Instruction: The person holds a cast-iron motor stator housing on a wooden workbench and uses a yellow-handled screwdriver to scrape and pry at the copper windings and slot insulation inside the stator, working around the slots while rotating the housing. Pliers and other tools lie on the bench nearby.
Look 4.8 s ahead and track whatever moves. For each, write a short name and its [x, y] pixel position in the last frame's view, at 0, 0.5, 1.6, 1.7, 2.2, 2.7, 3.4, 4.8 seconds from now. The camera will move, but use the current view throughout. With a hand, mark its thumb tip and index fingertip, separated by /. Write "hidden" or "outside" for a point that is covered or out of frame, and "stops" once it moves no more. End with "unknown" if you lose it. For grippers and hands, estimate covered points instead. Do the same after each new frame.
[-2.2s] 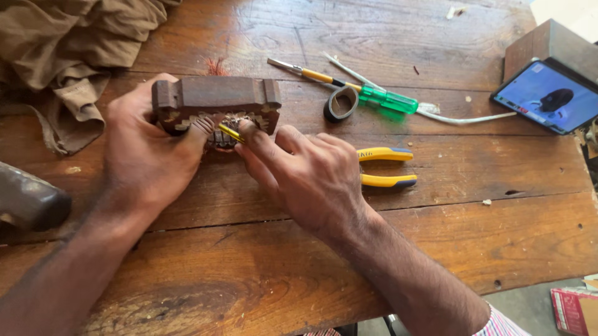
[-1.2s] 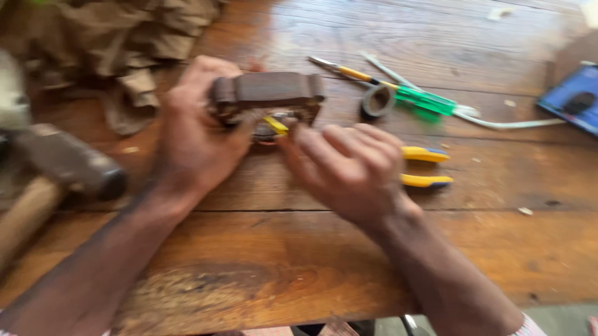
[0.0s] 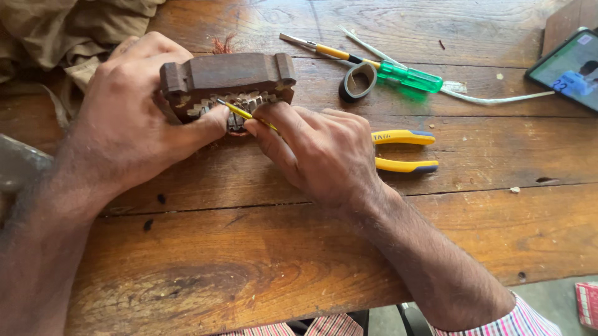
left hand: [222, 112]/[204, 91] [217, 107]/[193, 82] [224, 104]/[214, 82] [224, 104]/[198, 82] [217, 111]/[196, 91] [218, 101]/[206, 83] [223, 126]/[204, 94] [216, 111]/[206, 88]

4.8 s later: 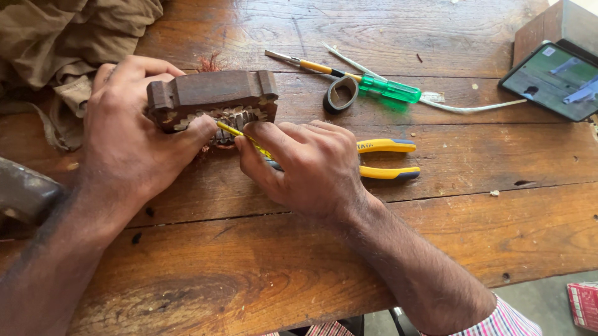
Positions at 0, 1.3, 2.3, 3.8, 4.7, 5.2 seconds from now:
rusty motor stator with copper windings: [213, 103] [228, 104] [208, 105] stops
yellow-handled screwdriver: [247, 140] [249, 147] [233, 143] [254, 143] [259, 137] [255, 138]
left hand: [206, 125]/[196, 103] [222, 169]/[199, 88] [215, 168]/[192, 98] [215, 120]/[216, 109] [214, 114]/[211, 102] [204, 111]/[197, 100]
right hand: [240, 145]/[255, 140] [248, 148]/[252, 140] [243, 139]/[245, 140] [246, 138]/[256, 132] [254, 130]/[265, 129] [250, 134]/[262, 132]

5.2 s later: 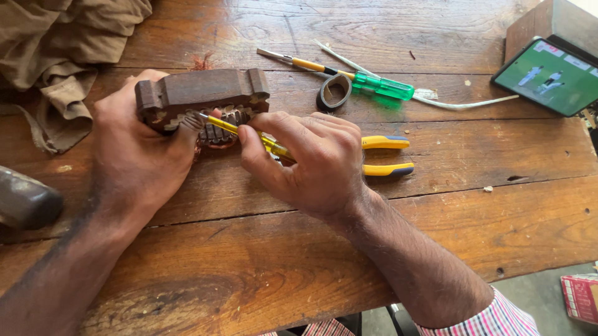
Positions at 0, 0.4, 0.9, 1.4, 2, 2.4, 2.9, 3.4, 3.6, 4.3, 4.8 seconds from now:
yellow-handled screwdriver: [250, 136] [250, 136] [250, 135] [248, 139] [244, 141] [244, 141] [243, 142] [250, 139] [407, 105] [536, 34] [523, 29]
left hand: [199, 109]/[192, 98] [210, 114]/[201, 104] [211, 107]/[197, 96] [215, 139]/[201, 109] [212, 144]/[191, 107] [216, 126]/[206, 105] [214, 119]/[208, 104] [205, 138]/[188, 110] [214, 130]/[188, 103] [216, 131]/[194, 107] [223, 131]/[212, 105]
right hand: [245, 133]/[257, 130] [246, 132]/[258, 129] [246, 134]/[258, 129] [245, 135]/[257, 132] [241, 140]/[253, 136] [242, 139]/[254, 136] [243, 140]/[255, 139] [243, 130]/[250, 128] [404, 77]/[408, 72] [525, 41]/[532, 41] [513, 25]/[521, 20]

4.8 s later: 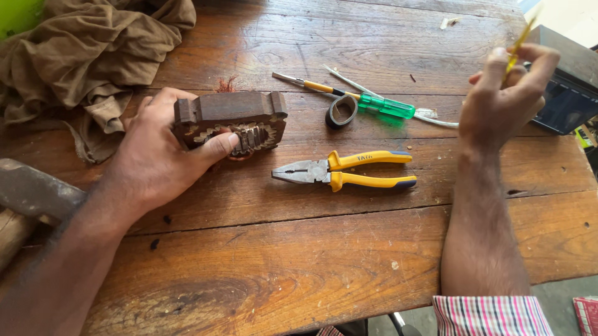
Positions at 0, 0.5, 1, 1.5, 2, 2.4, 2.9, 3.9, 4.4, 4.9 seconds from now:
yellow-handled screwdriver: [514, 54] [286, 166] [256, 167] [260, 162] [254, 162] [258, 164] [266, 161] [266, 159] [263, 160] [271, 152]
left hand: [241, 144]/[231, 120] [234, 135]/[219, 117] [236, 135]/[228, 122] [224, 163]/[208, 120] [221, 162]/[228, 127] [218, 167]/[222, 124] [227, 168]/[222, 116] [224, 172]/[220, 116] [228, 154]/[195, 109] [220, 168]/[187, 169]
right hand: [505, 50]/[512, 46] [298, 164]/[288, 149] [263, 174]/[263, 163] [262, 168]/[265, 160] [255, 168]/[257, 158] [255, 166]/[262, 163] [263, 160]/[266, 153] [260, 159]/[263, 153] [259, 161]/[267, 157] [265, 149]/[273, 145]

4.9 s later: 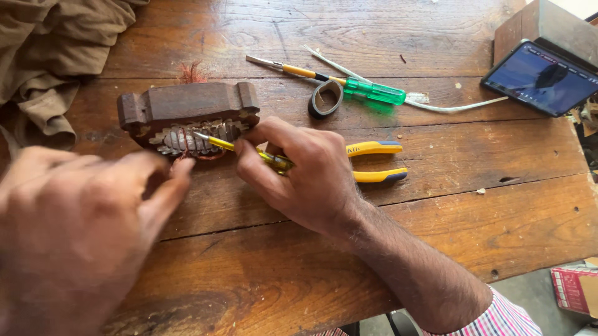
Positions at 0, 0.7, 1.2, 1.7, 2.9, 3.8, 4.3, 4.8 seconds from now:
rusty motor stator with copper windings: [190, 118] [198, 112] [195, 115] [193, 109] [204, 110] [204, 114] [201, 113] [196, 115]
yellow-handled screwdriver: [247, 152] [249, 152] [238, 160] [228, 144] [229, 147] [231, 144] [239, 160] [233, 161]
left hand: [189, 172]/[150, 175] [205, 153]/[185, 140] [207, 153]/[188, 147] [200, 146]/[176, 140] [203, 135]/[190, 130] [132, 93]/[158, 88] [141, 102]/[152, 119] [159, 139]/[130, 99]
right hand: [239, 149]/[249, 143] [243, 149]/[251, 142] [236, 171]/[236, 148] [230, 162]/[232, 140] [233, 149]/[237, 133] [228, 156]/[235, 136] [237, 164]/[240, 155] [234, 168]/[240, 160]

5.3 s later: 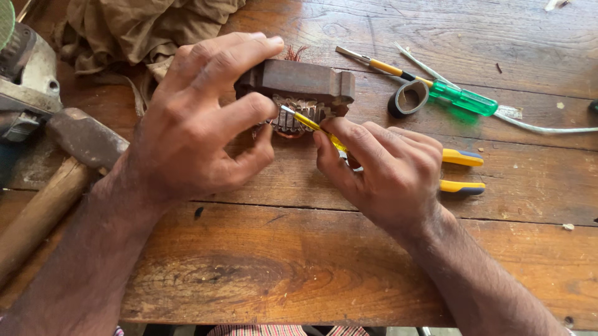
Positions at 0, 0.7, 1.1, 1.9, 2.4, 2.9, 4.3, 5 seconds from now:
rusty motor stator with copper windings: [295, 93] [295, 90] [294, 72] [294, 66] [293, 67] [290, 69] stops
yellow-handled screwdriver: [322, 132] [321, 122] [321, 105] stops
left hand: [269, 129]/[261, 116] [288, 116]/[269, 99] [263, 107]/[258, 93] [271, 110]/[255, 90] [264, 116]/[258, 100] [279, 109]/[267, 95] [269, 120]/[271, 100] [273, 114]/[257, 101]
right hand: [320, 136]/[330, 125] [319, 131]/[332, 121] [314, 117]/[332, 95] [312, 119]/[327, 102] [315, 119]/[331, 106] [317, 117]/[331, 104] [321, 115]/[334, 98] [324, 116]/[337, 102]

